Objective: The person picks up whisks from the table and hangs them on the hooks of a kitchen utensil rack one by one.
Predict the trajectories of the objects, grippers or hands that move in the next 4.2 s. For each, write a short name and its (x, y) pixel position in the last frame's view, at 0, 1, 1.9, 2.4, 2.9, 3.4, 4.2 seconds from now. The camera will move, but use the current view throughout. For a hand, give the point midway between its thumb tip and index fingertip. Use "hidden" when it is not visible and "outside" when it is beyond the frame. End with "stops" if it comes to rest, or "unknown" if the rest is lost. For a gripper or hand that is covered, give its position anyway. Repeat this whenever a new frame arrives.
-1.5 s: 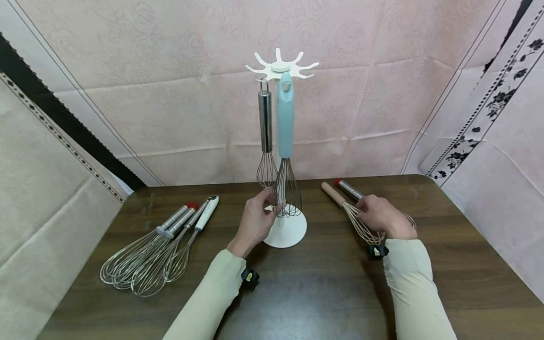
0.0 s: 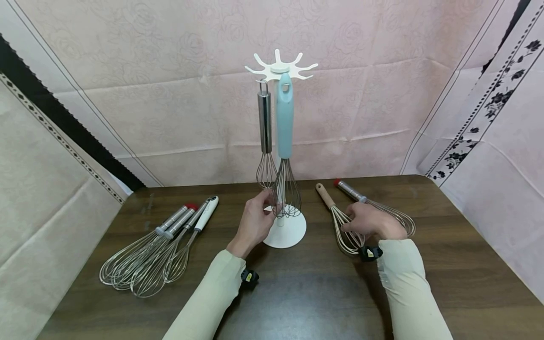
wooden-handled whisk: (337, 212) (337, 204) (338, 196) (337, 192) (337, 185) (336, 179) (337, 168)
right hand: (341, 222) (339, 221) (339, 216) (338, 210) (337, 208) (334, 202) (333, 193)

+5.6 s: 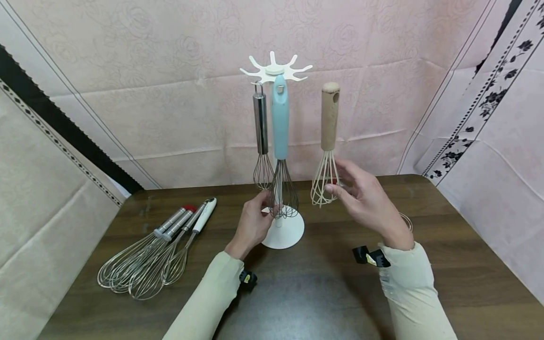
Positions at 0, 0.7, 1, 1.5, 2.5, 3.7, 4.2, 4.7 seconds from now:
wooden-handled whisk: (328, 147) (313, 136) (310, 137) (302, 136) (285, 140) (268, 140) (264, 139) (261, 140)
right hand: (325, 174) (316, 163) (314, 161) (306, 158) (286, 171) (265, 172) (259, 169) (255, 172)

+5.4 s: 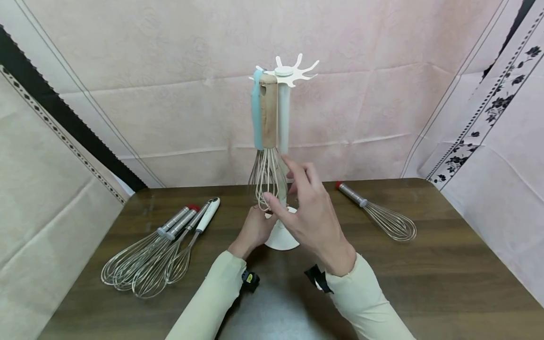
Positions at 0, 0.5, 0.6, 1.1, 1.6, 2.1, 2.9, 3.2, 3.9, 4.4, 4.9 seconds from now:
steel whisk with red cap: (374, 211) (374, 211) (374, 211) (374, 211) (374, 211) (374, 211) (371, 207) (372, 208) (371, 209) (366, 207) (365, 199)
right hand: (271, 176) (294, 180) (300, 179) (319, 180) (335, 186) (349, 191) (369, 203) (374, 210) (372, 214) (367, 213) (363, 209)

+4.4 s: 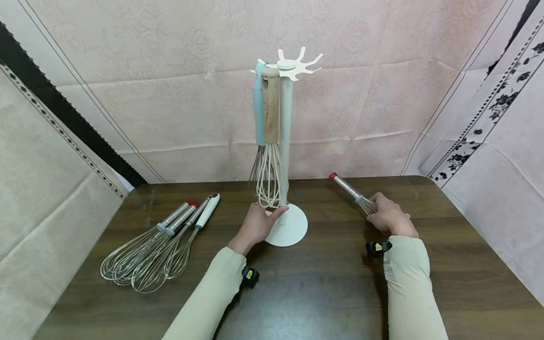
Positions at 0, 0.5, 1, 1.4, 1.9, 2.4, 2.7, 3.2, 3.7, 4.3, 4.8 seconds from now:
steel whisk with red cap: (368, 205) (367, 196) (368, 191) (365, 187) (364, 183) (362, 177) (360, 175) (354, 166) (351, 157) (349, 150) (346, 145)
right hand: (368, 211) (364, 206) (361, 199) (355, 196) (351, 193) (348, 188) (345, 183) (339, 177) (334, 170) (328, 169) (322, 164)

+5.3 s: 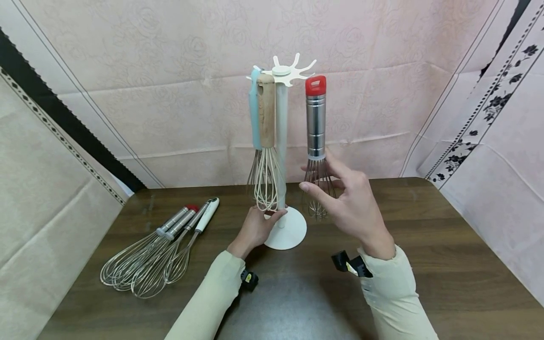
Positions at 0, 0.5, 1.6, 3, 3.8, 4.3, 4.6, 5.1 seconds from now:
steel whisk with red cap: (316, 150) (302, 148) (284, 150) (258, 133) (266, 127) stops
left hand: (283, 208) (283, 208) (281, 207) (272, 204) unknown
right hand: (305, 165) (301, 160) (278, 171) (258, 163) (261, 159) (254, 170) (253, 197) (279, 226)

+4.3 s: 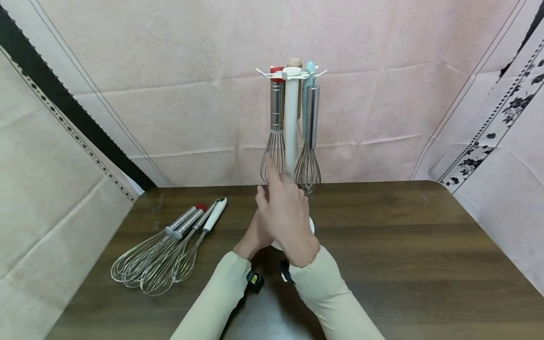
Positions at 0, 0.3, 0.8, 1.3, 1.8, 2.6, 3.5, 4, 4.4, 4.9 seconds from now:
white-handled whisk: (204, 235) (204, 235) (204, 235) (204, 235) (205, 231) (203, 233) (207, 223) (208, 218) (213, 217) (213, 213)
left hand: (282, 214) (280, 212) (239, 206) (211, 221) (207, 230) (200, 234) (203, 222) (208, 216) (215, 213) (215, 209)
right hand: (262, 171) (261, 198) (286, 228) (286, 215) stops

